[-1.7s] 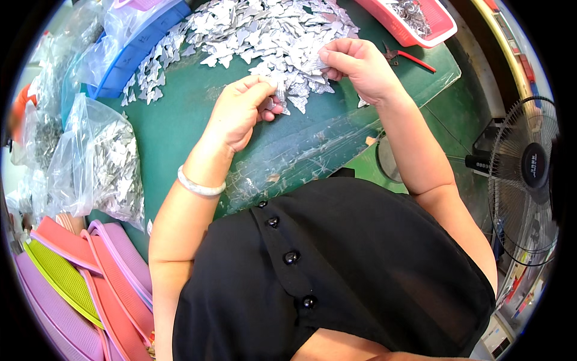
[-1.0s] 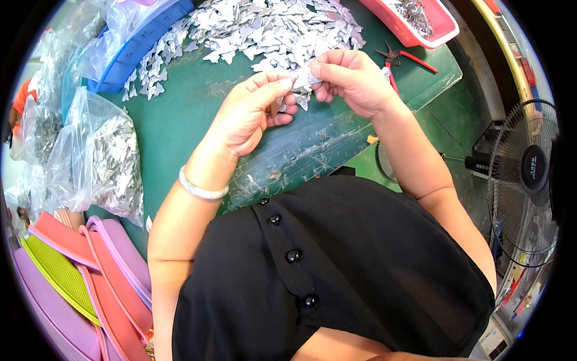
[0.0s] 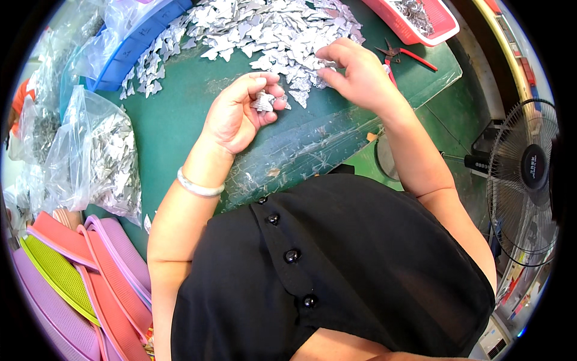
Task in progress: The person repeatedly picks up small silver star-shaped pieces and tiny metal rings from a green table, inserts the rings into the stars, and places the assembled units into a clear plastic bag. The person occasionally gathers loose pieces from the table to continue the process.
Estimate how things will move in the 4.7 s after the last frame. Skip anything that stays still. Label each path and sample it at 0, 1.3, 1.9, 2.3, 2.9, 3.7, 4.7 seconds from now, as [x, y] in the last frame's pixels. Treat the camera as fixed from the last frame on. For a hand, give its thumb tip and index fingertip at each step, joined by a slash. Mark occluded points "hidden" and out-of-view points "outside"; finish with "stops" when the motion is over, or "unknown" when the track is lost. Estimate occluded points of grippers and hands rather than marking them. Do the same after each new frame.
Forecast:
handful of silver metal pieces: [264, 102] [280, 101] [281, 107] [277, 115] [269, 113] hidden [268, 118]
left hand: [261, 78]/[273, 82] [286, 112]/[276, 96] [284, 115]/[274, 99] [277, 93]/[296, 99] [255, 84]/[283, 91] [291, 112]/[282, 102] [259, 86]/[283, 94]
right hand: [322, 68]/[322, 54] [318, 77]/[318, 71] [327, 87]/[323, 79] [320, 120]/[311, 107] [308, 104]/[305, 91] [312, 108]/[315, 103] [291, 102]/[287, 88]

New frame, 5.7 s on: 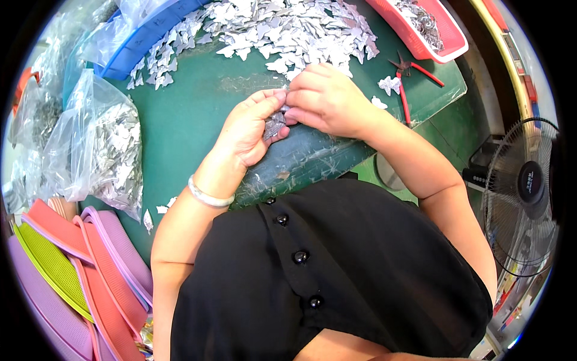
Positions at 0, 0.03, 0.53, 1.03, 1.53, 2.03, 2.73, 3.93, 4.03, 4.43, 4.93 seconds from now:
handful of silver metal pieces: [274, 125] [273, 125] [253, 111] [256, 122] [267, 131] [264, 122] [262, 131] [251, 129] [251, 129] [242, 136] [173, 162]
left hand: [279, 94]/[284, 94] [278, 95]/[283, 94] [246, 85]/[265, 84] [248, 93]/[266, 97] [257, 96]/[278, 100] [256, 96]/[274, 95] [260, 103]/[270, 98] [242, 104]/[259, 100] [241, 103]/[259, 99] [227, 108]/[249, 105] [155, 139]/[164, 135]
right hand: [293, 113]/[295, 103] [293, 105]/[295, 95] [288, 67]/[285, 61] [304, 104]/[304, 91] [285, 112]/[280, 99] [296, 87]/[287, 71] [290, 72]/[289, 61] [285, 72]/[287, 64] [278, 69]/[278, 63] [247, 90]/[242, 83] [257, 125]/[250, 118]

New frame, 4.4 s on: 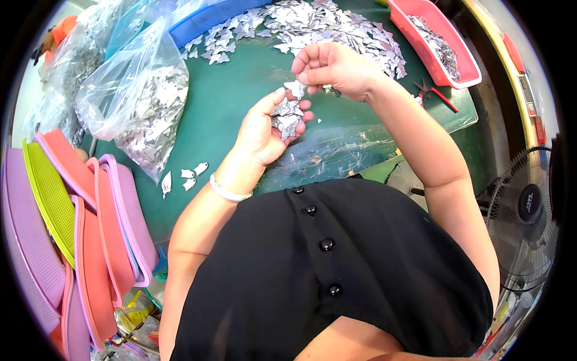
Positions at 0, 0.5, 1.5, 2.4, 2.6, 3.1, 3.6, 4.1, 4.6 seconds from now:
pile of silver metal pieces: [317, 30] [317, 30] [321, 34] [299, 57] [294, 63] [294, 83] [303, 101] [297, 96] [297, 96]
handful of silver metal pieces: [287, 117] [222, 121] hidden hidden hidden hidden hidden hidden hidden
left hand: [280, 90]/[297, 94] [214, 95]/[222, 95] [232, 32]/[226, 22] [264, 79]/[263, 70] [261, 29]/[258, 21] [290, 28]/[287, 16] [278, 56]/[278, 46] [216, 41]/[201, 40] [231, 31]/[225, 26]
right hand: [301, 78]/[296, 73] [305, 108]/[299, 102] [358, 39]/[367, 30] [303, 52]/[309, 39] [323, 10]/[327, 1] [299, 25]/[298, 13] [307, 61]/[297, 42] [285, 28]/[281, 16] [257, 30]/[250, 22]

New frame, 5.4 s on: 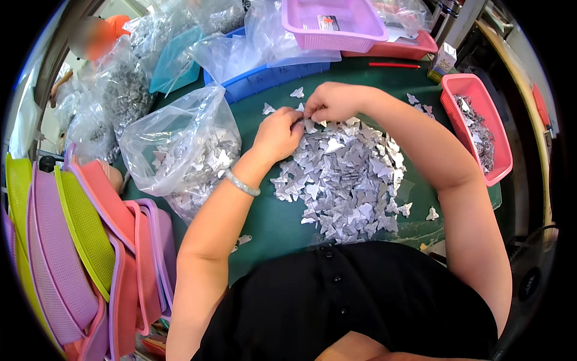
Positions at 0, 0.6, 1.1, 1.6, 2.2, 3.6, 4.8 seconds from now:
pile of silver metal pieces: [343, 176] [341, 186] [344, 162] stops
left hand: [298, 123]/[298, 112] [304, 144]/[298, 125] [296, 182]/[293, 162] [302, 219]/[302, 203] [329, 230]/[333, 219] [333, 206]/[332, 191] [328, 195]/[339, 198]
right hand: [317, 118]/[309, 114] [326, 143]/[315, 123] [381, 125]/[381, 106] [355, 197]/[360, 184] [362, 201]/[364, 195] [354, 216]/[361, 203] [402, 180]/[393, 184]

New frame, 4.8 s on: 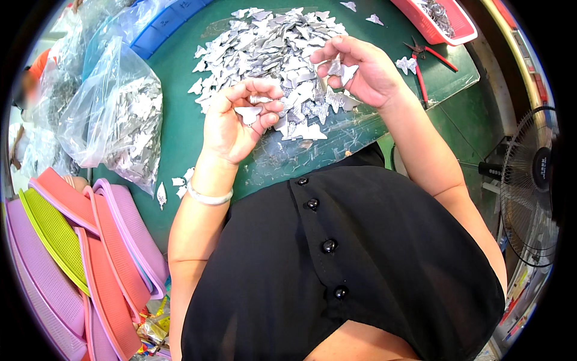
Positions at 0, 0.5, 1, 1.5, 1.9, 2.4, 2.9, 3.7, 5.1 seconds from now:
handful of silver metal pieces: [252, 110] [267, 91] [280, 76] [259, 87] [266, 91] [275, 96] [283, 101] [278, 102] [290, 97]
small bunch of silver metal pieces: [342, 70] [342, 67] [342, 64] [342, 61] [349, 66] [358, 73] [366, 79] [392, 61] [377, 80]
left hand: [247, 84]/[263, 85] [294, 85]/[280, 70] [289, 85]/[284, 72] [259, 74]/[264, 73] [285, 79]/[285, 75] [298, 95]/[293, 87] [292, 92]/[286, 88] [285, 93]/[292, 79] [309, 99]/[310, 94]
right hand: [332, 42]/[323, 50] [308, 85]/[312, 72] [306, 70]/[309, 67] [338, 42]/[326, 48] [323, 76]/[335, 74] [333, 71]/[337, 77] [348, 58]/[342, 67] [380, 33]/[378, 41] [367, 74]/[362, 67]

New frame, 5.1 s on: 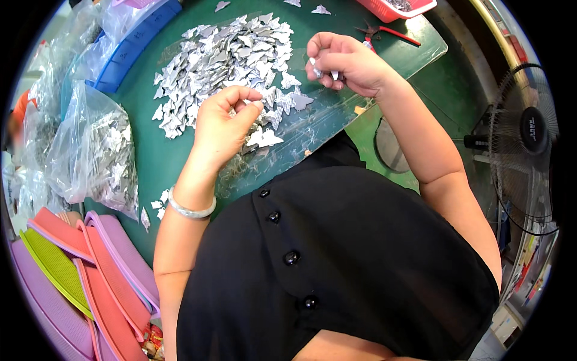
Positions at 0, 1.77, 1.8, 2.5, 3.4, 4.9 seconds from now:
handful of silver metal pieces: [240, 108] [237, 132] [234, 134] hidden [243, 135] [55, 163]
small bunch of silver metal pieces: [326, 72] [351, 84] [352, 83] [316, 93] [314, 93] [324, 64]
left hand: [259, 106]/[260, 101] [232, 102]/[246, 105] [227, 102]/[244, 107] [271, 147]/[265, 129] [247, 123]/[250, 119] [48, 149]/[49, 139]
right hand: [313, 69]/[308, 62] [360, 61]/[347, 66] [358, 62]/[345, 66] [314, 105]/[306, 92] [297, 73]/[288, 77] [306, 69]/[305, 64]

